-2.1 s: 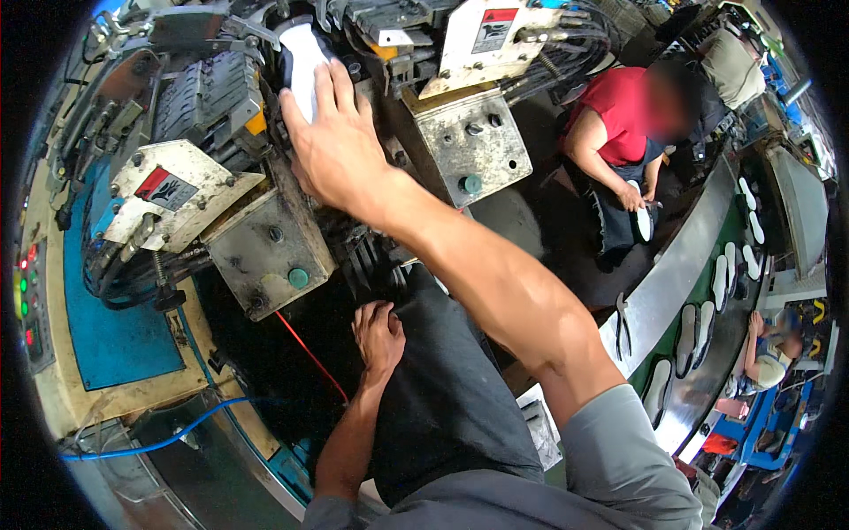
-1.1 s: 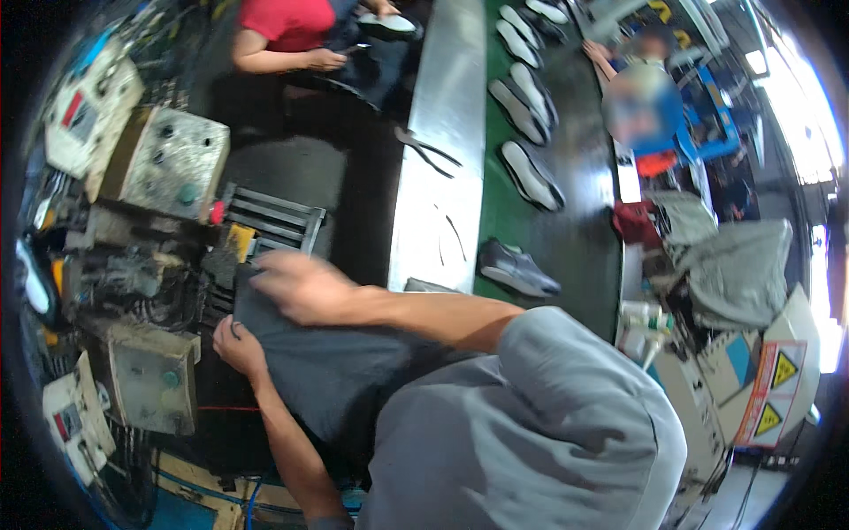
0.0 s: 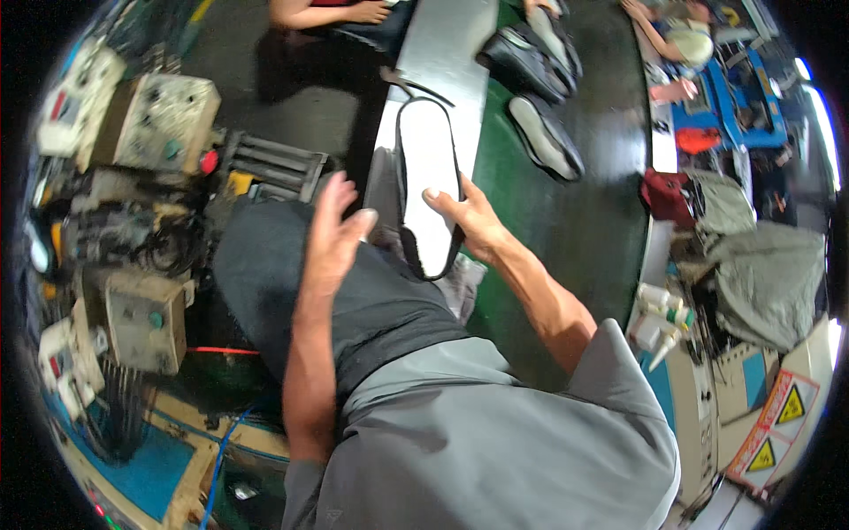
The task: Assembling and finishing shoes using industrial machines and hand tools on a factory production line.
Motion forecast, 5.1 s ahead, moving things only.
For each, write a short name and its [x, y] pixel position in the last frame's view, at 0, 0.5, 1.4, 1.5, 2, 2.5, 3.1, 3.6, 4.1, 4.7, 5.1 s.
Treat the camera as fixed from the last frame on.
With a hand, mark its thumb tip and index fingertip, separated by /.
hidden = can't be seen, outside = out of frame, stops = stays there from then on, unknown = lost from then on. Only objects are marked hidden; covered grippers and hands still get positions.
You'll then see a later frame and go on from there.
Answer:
black shoe with white insole: [428, 185] [234, 327] [181, 396] [181, 395] [189, 385] [236, 334] [243, 319] [244, 310] [267, 312] [223, 307] [219, 289]
left hand: [357, 211]/[336, 179] [278, 305]/[254, 270] [231, 299]/[219, 266] [231, 298]/[219, 266] [230, 306]/[225, 262] [254, 259]/[247, 233] [259, 260]/[253, 237] [284, 270]/[266, 249] [327, 320]/[299, 287] [233, 245]/[214, 235] [240, 241]/[241, 235]
right hand: [430, 195]/[435, 178] [311, 267]/[307, 245] [250, 313]/[225, 265] [250, 311]/[226, 266] [263, 294]/[241, 229] [261, 282]/[249, 227] [267, 266]/[261, 222] [290, 269]/[292, 224] [352, 296]/[341, 245] [351, 318]/[302, 300] [357, 315]/[311, 295]

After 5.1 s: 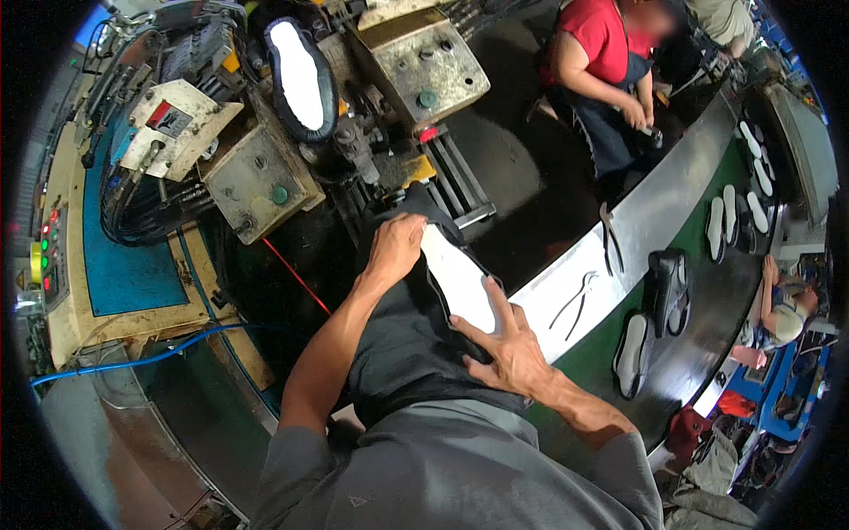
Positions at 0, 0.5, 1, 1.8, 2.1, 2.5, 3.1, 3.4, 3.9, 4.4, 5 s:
black shoe with white insole: [300, 77] [296, 76] [247, 222] [352, 281] [355, 264] [356, 248] [353, 244] [407, 297] [275, 371] hidden hidden
black shoe with white insole: [459, 278] [468, 186] [320, 61] [300, 68] [280, 30] [260, 11] hidden hidden hidden [221, 46] [221, 46]
black shoe with white insole: [633, 354] [633, 354] [633, 354] [633, 354] [633, 354] [633, 354] [633, 354] [633, 354] [633, 354] [633, 354] [614, 361]
left hand: [421, 226]/[423, 221] [274, 71]/[300, 68] [223, 264]/[267, 221] [336, 296]/[344, 270] [337, 278]/[342, 255] [339, 262]/[347, 244] [342, 265]/[344, 226] [402, 321]/[378, 264] [266, 373]/[264, 363] [237, 318]/[237, 306] [373, 257]/[377, 244]
right hand: [473, 361]/[458, 322] [470, 289]/[462, 230] [308, 132]/[293, 82] [290, 140]/[277, 91] [264, 83]/[260, 49] [247, 64]/[248, 36] [370, 152]/[367, 148] [423, 220]/[407, 212] [443, 283]/[434, 278] [482, 277]/[474, 267] [599, 387]/[630, 374]

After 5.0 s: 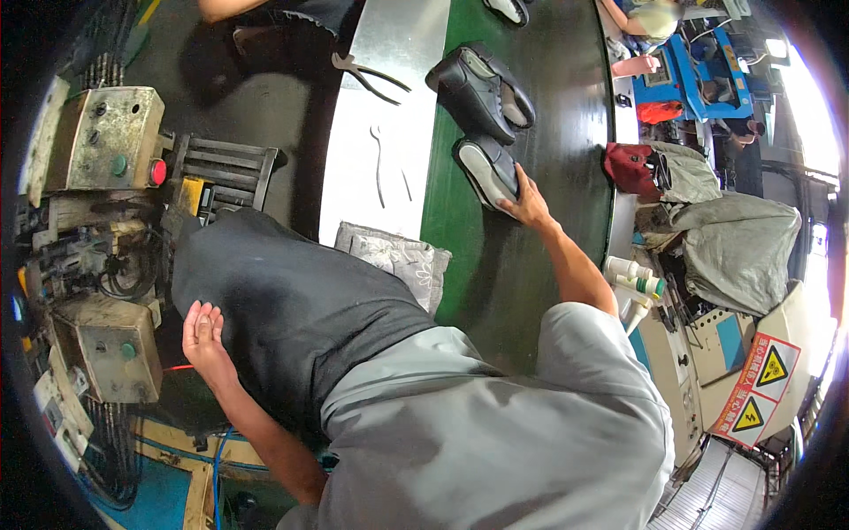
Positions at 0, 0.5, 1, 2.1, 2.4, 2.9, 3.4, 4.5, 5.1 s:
black shoe with white insole: [488, 174] [386, 181] [205, 355] [224, 360] [215, 356] [241, 325] [249, 317] [236, 305] [236, 297]
left hand: [203, 311]/[199, 296] [349, 226]/[320, 189] [195, 331]/[179, 293] [198, 311]/[183, 294] [197, 323]/[184, 292] [210, 279]/[202, 261] [220, 283]/[209, 260] [276, 325]/[265, 295] [195, 268]/[197, 259]
right hand: [506, 201]/[526, 166] [399, 201]/[400, 177] [275, 301]/[266, 264] [221, 332]/[193, 280] [224, 312]/[199, 254] [223, 306]/[201, 253] [224, 286]/[209, 244] [331, 333]/[269, 323] [330, 320]/[284, 319]

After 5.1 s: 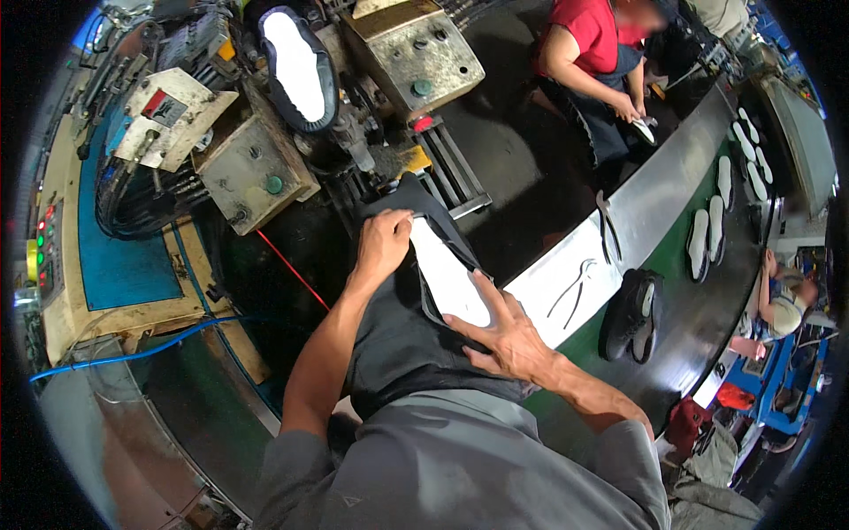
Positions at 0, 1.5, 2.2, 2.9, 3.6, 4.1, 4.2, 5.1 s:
black shoe with white insole: [297, 69] [286, 275] [329, 290] [344, 249] [366, 235] [435, 285] stops
black shoe with white insole: [448, 276] [287, 47] [281, 47] outside [269, 11] stops
silver lasting pliers: [574, 289] [574, 289] [574, 289] [574, 289] [574, 289] [574, 289] [576, 277] [492, 261]
left hand: [407, 218]/[409, 213] [262, 298]/[302, 277] [312, 309]/[330, 279] [328, 266]/[338, 241] [354, 269]/[354, 220] [431, 308]/[404, 259] [430, 301]/[403, 259] [414, 247]/[399, 246]
right hand: [472, 350]/[450, 320] [306, 121]/[282, 83] [306, 123]/[277, 86] [257, 46]/[243, 20] [402, 166]/[391, 159] [549, 265]/[563, 259] [558, 275]/[581, 269] [493, 283]/[503, 299]

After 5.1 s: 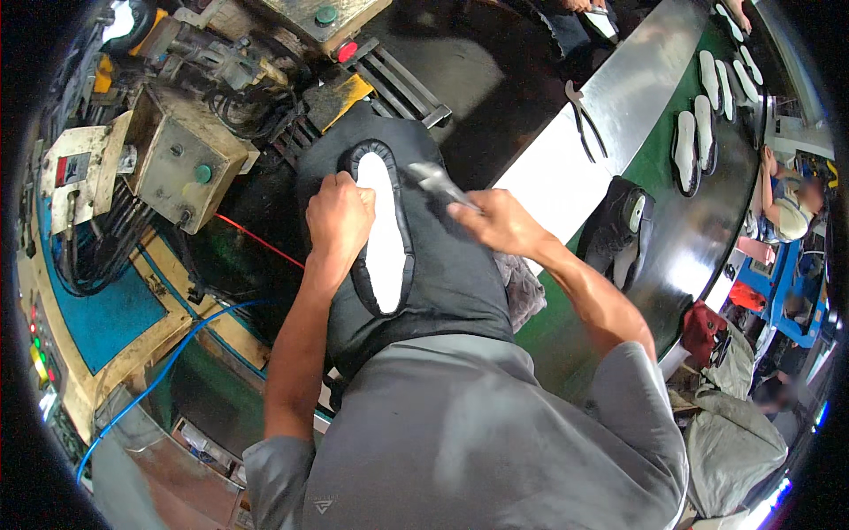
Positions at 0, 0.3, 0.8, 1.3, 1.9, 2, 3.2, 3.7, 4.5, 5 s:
black shoe with white insole: [381, 229] [381, 225] [384, 222] [384, 226] [380, 226] [384, 223] [385, 227] [363, 236] [386, 241] [412, 243]
silver lasting pliers: [444, 188] [399, 192] [408, 183] [364, 188] [478, 136] [485, 135] [435, 231] [487, 242] [454, 232] [514, 229]
left hand: [358, 189]/[343, 192] [388, 216]/[346, 174] [389, 199]/[358, 169] [392, 209]/[351, 175] [381, 248]/[358, 213] [385, 247]/[360, 209] [414, 275]/[357, 222] [385, 280]/[359, 224] [410, 295]/[405, 265] [405, 251]/[401, 184]
right hand: [457, 210]/[474, 224] [428, 210]/[443, 201] [440, 199]/[461, 192] [397, 214]/[422, 201] [474, 181]/[479, 174] [477, 177]/[482, 172] [464, 248]/[466, 232] [479, 247]/[482, 236] [454, 263]/[461, 226] [495, 248]/[492, 255]

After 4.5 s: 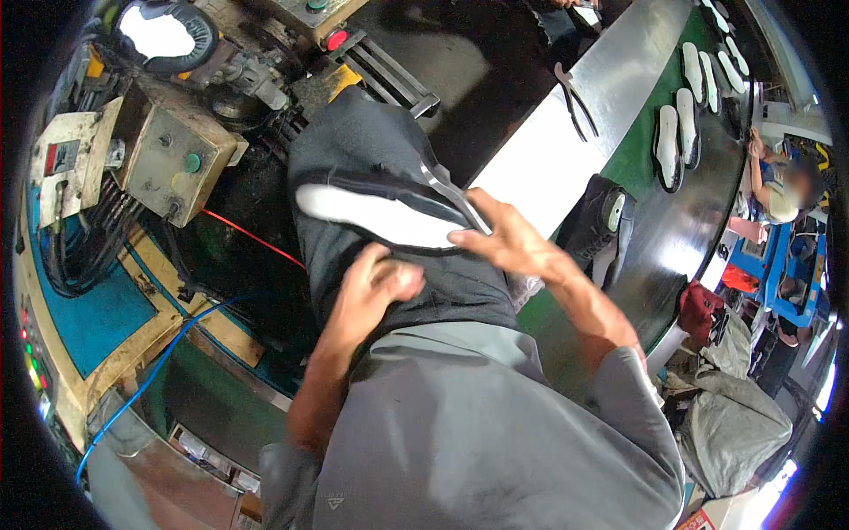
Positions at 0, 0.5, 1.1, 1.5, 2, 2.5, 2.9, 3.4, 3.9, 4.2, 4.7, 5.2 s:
black shoe with white insole: [382, 216] [410, 213] [401, 232] [405, 230] [412, 236] [411, 242] [381, 238] [242, 344] [228, 405] [217, 404] hidden hidden
black shoe with white insole: [593, 221] [593, 221] [593, 221] [593, 221] [593, 221] [593, 221] [593, 221] [593, 221] [593, 221] [593, 221] [582, 241] [606, 207]
silver lasting pliers: [454, 197] [491, 199] [431, 226] [434, 224] [448, 225] [460, 214] [427, 213] [508, 159] [543, 161] [536, 167] [523, 177] hidden
left hand: [408, 274]/[400, 246] [400, 229]/[394, 163] [402, 233]/[387, 174] [406, 232]/[387, 174] [412, 197]/[415, 195] [412, 219]/[402, 193] [385, 251]/[384, 194] [258, 335]/[244, 321] [225, 392]/[208, 390] [232, 331]/[225, 322] [264, 222]/[267, 204] [485, 187]/[465, 125]
right hand: [452, 238]/[456, 203] [493, 222]/[489, 232] [441, 245]/[447, 242] [444, 252]/[461, 267] [470, 243]/[480, 238] [460, 238]/[474, 228] [440, 243]/[458, 239] [504, 169]/[503, 184] [530, 176]/[554, 169] [566, 217]/[577, 212] [556, 249]/[585, 252] [612, 218]/[574, 193]

